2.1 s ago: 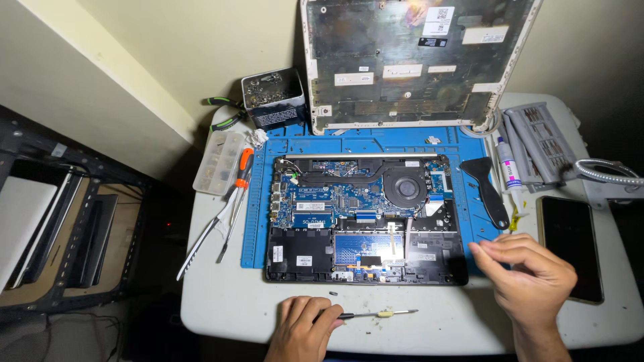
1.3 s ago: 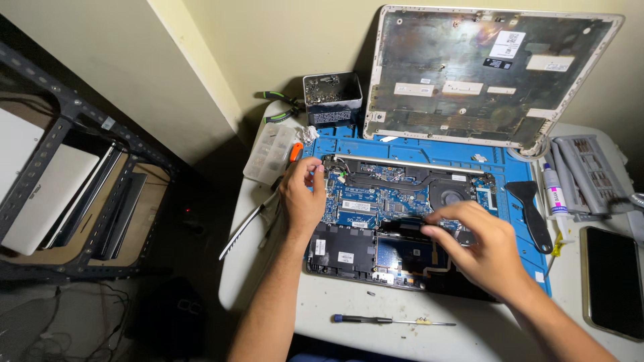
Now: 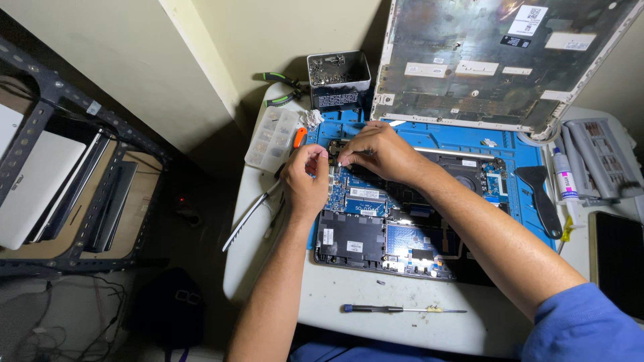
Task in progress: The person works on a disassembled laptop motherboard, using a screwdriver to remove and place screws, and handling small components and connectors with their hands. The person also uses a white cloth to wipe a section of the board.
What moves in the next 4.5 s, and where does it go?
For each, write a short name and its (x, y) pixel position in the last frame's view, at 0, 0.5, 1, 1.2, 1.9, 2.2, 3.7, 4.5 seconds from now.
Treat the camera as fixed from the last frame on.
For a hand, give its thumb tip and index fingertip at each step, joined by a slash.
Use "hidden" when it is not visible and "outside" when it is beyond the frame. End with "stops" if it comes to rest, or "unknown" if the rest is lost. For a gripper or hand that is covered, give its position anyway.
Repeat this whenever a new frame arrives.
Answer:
left hand: (321, 153)/(324, 152) (324, 154)/(325, 154) (326, 154)/(327, 155) (328, 155)/(329, 155) (330, 155)/(328, 156) (329, 155)/(328, 157) (335, 169)/(341, 169) (337, 177)/(345, 176)
right hand: (340, 165)/(340, 162) (345, 153)/(344, 154) (342, 176)/(340, 174) (341, 178)/(341, 176) (340, 175)/(339, 172) (341, 178)/(338, 174) (358, 180)/(352, 175) (357, 187)/(349, 180)

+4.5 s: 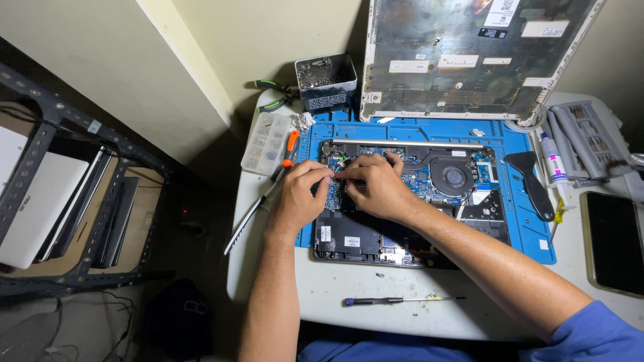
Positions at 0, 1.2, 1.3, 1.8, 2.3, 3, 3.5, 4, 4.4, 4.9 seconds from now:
left hand: (328, 175)/(336, 174) (328, 179)/(330, 176) (327, 179)/(332, 175) (330, 177)/(335, 176) (329, 176)/(333, 176) (306, 165)/(312, 160) (318, 170)/(322, 166) (329, 176)/(330, 172) (331, 176)/(333, 174) (326, 171)/(330, 169)
right hand: (348, 184)/(340, 178) (343, 180)/(341, 175) (345, 180)/(342, 176) (338, 180)/(337, 176) (339, 180)/(338, 175) (332, 171)/(329, 166) (337, 167)/(335, 164) (341, 174)/(336, 174) stops

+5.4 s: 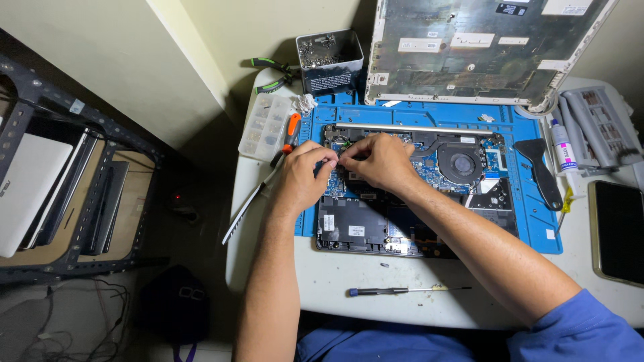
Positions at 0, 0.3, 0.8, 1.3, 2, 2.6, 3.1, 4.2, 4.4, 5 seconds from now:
right hand: (344, 159)/(345, 159) (346, 163)/(344, 159) (349, 165)/(347, 159) (351, 167)/(348, 161) (352, 168)/(351, 165) (354, 169)/(350, 167) (350, 165)/(348, 162) stops

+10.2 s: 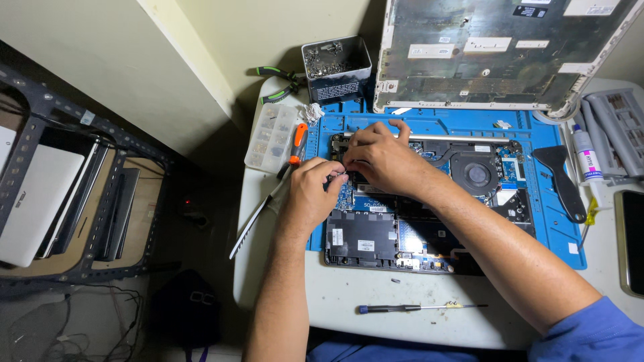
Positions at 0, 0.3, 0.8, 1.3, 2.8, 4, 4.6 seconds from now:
small black cable with white connector: (347, 170) (349, 170) (352, 168) (345, 173) hidden (357, 160) (357, 160)
left hand: (343, 176)/(343, 170) (344, 177)/(344, 174) (346, 170)/(349, 167) (336, 173)/(339, 168) (342, 176)/(344, 177) (445, 198)/(450, 189) (493, 206)/(503, 204)
right hand: (352, 170)/(351, 166) (354, 168)/(352, 168) (360, 166)/(362, 171) (356, 170)/(357, 171) (354, 181)/(354, 174) (549, 224)/(551, 223) (558, 219)/(562, 218)

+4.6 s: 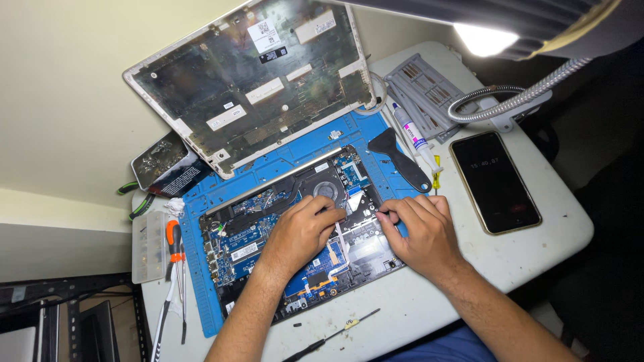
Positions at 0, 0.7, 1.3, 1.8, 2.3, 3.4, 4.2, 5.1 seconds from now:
right hand: (381, 213)/(382, 212) (373, 225)/(375, 222) (371, 231)/(376, 225) (365, 230)/(363, 223) (350, 220)/(346, 216) (349, 221)/(353, 220) (349, 220)/(349, 215) (354, 218)/(351, 213)

